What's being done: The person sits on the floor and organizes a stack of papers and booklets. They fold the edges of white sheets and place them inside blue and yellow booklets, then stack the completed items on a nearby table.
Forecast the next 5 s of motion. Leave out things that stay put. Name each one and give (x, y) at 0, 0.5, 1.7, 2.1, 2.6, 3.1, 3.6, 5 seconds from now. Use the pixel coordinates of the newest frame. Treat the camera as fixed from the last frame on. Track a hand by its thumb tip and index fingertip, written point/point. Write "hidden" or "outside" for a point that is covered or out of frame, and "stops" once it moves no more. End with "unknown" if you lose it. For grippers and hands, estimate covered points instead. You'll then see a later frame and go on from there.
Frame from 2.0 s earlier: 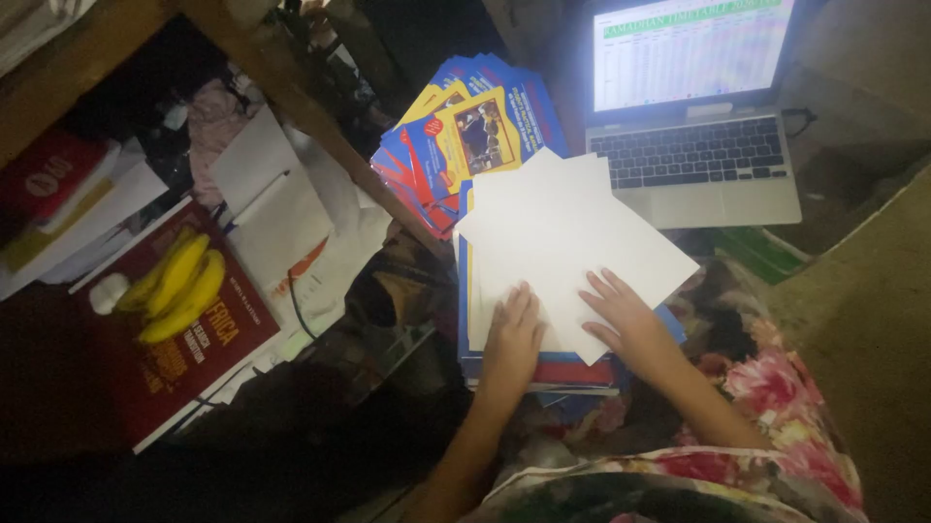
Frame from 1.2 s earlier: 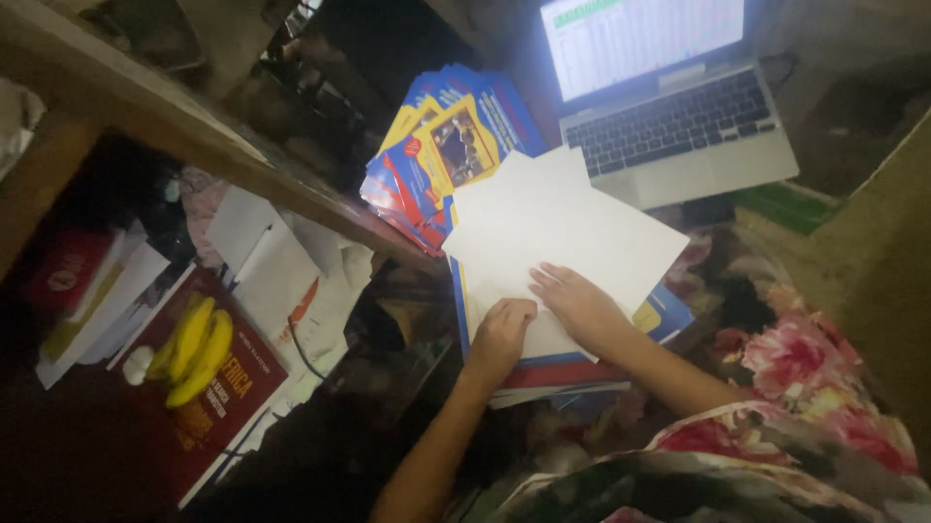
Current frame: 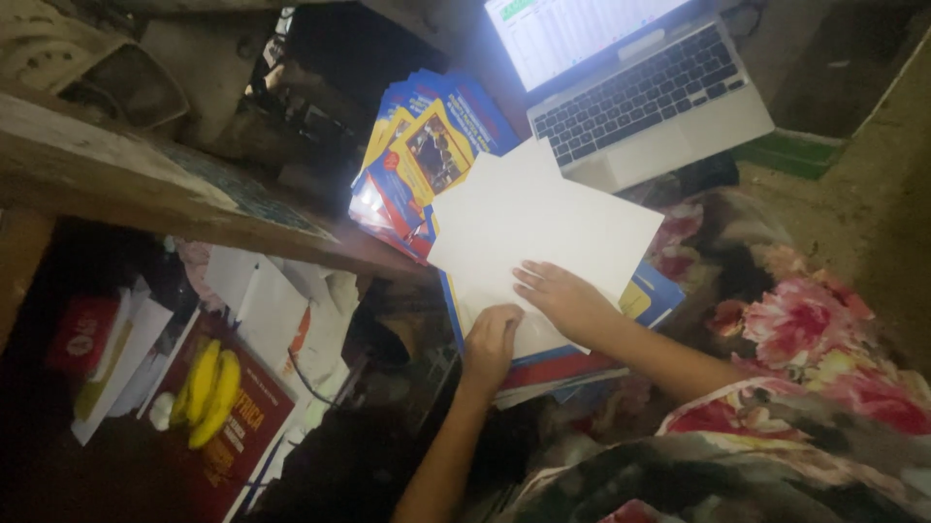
left hand: (518, 316)/(518, 322) (520, 310)/(520, 324) (522, 308)/(517, 324) (525, 308)/(521, 323) (502, 324)/(502, 326) (481, 366)/(478, 368) (488, 402)/(493, 392) (518, 313)/(517, 315)

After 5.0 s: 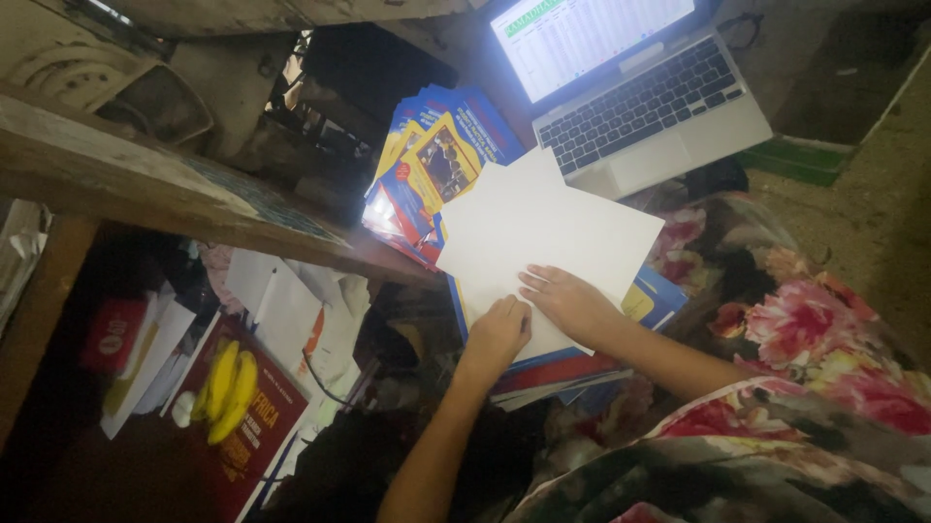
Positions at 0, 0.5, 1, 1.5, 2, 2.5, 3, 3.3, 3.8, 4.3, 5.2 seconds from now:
left hand: (523, 318)/(522, 320) (529, 328)/(528, 315) (529, 321)/(526, 324) (525, 317)/(524, 323) (533, 333)/(531, 332) (465, 380)/(471, 383) (462, 377)/(473, 369) (525, 326)/(527, 319) stops

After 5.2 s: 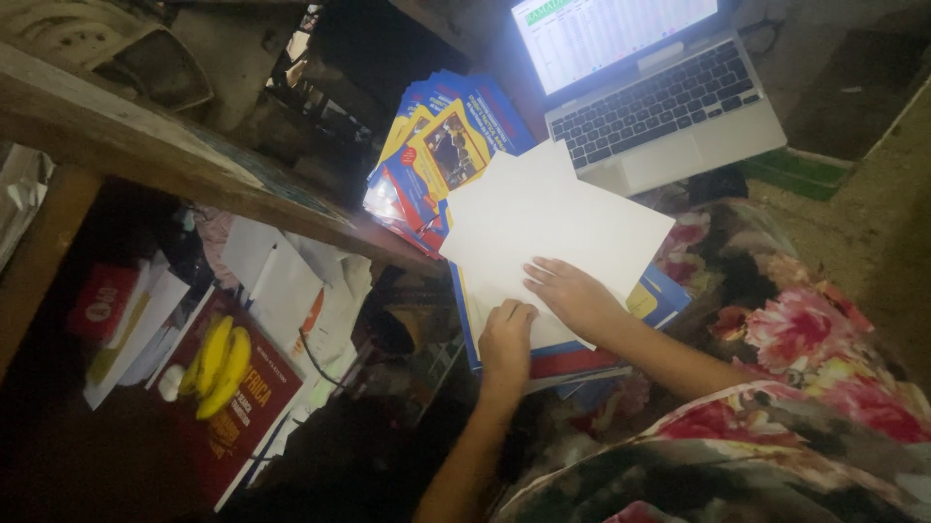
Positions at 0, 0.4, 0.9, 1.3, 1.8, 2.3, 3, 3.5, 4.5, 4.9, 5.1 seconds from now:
left hand: (536, 314)/(534, 317) (533, 311)/(531, 315) (530, 320)/(528, 321) (475, 351)/(476, 357) (465, 423)/(469, 424) (525, 340)/(531, 333) (541, 319)/(537, 322) (535, 319)/(536, 319) stops

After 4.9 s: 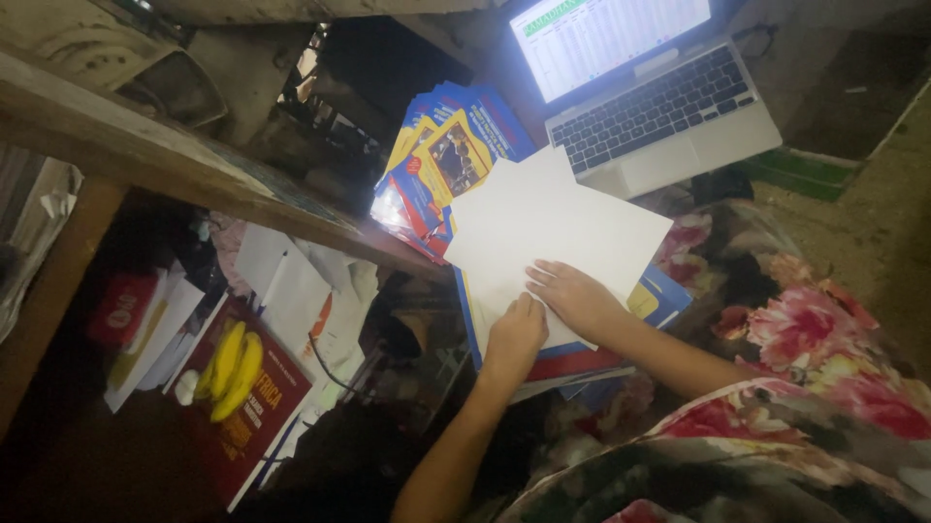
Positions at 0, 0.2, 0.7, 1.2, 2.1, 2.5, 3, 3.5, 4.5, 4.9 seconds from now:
top white paper sheet: (554, 244) (556, 245) (556, 245) (554, 247) (547, 245) (551, 247) (538, 245) (532, 237) (523, 239) (531, 236)
left hand: (537, 321)/(534, 319) (536, 318)/(534, 318) (524, 345)/(524, 342) (512, 384)/(505, 380) (455, 393)/(449, 392) (437, 398)/(428, 395) (519, 312)/(518, 284) (537, 295)/(527, 269) stops
right hand: (547, 296)/(526, 287) (546, 296)/(527, 286) (546, 295)/(528, 285) (544, 295)/(527, 286) (544, 297)/(524, 286) (543, 298)/(525, 287) (553, 303)/(548, 298) (542, 304)/(545, 307) (534, 311)/(535, 315) (549, 303)/(548, 301)

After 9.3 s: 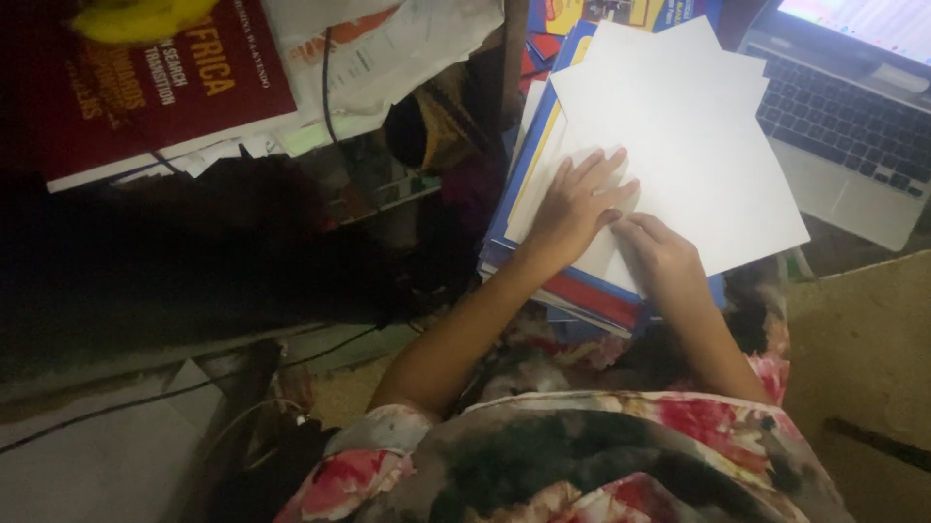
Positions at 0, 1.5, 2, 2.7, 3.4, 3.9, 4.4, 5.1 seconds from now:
left hand: (616, 213)/(639, 184) (617, 216)/(641, 185) (617, 215)/(643, 186) (617, 217)/(643, 188) (596, 203)/(630, 187) (591, 201)/(625, 180) (616, 224)/(627, 178) (616, 225)/(626, 178)
right hand: (620, 242)/(615, 229) (623, 252)/(617, 239) (622, 257)/(614, 242) (647, 246)/(661, 241) (623, 260)/(625, 252) (623, 249)/(621, 234) (632, 245)/(627, 239) (622, 240)/(621, 237)

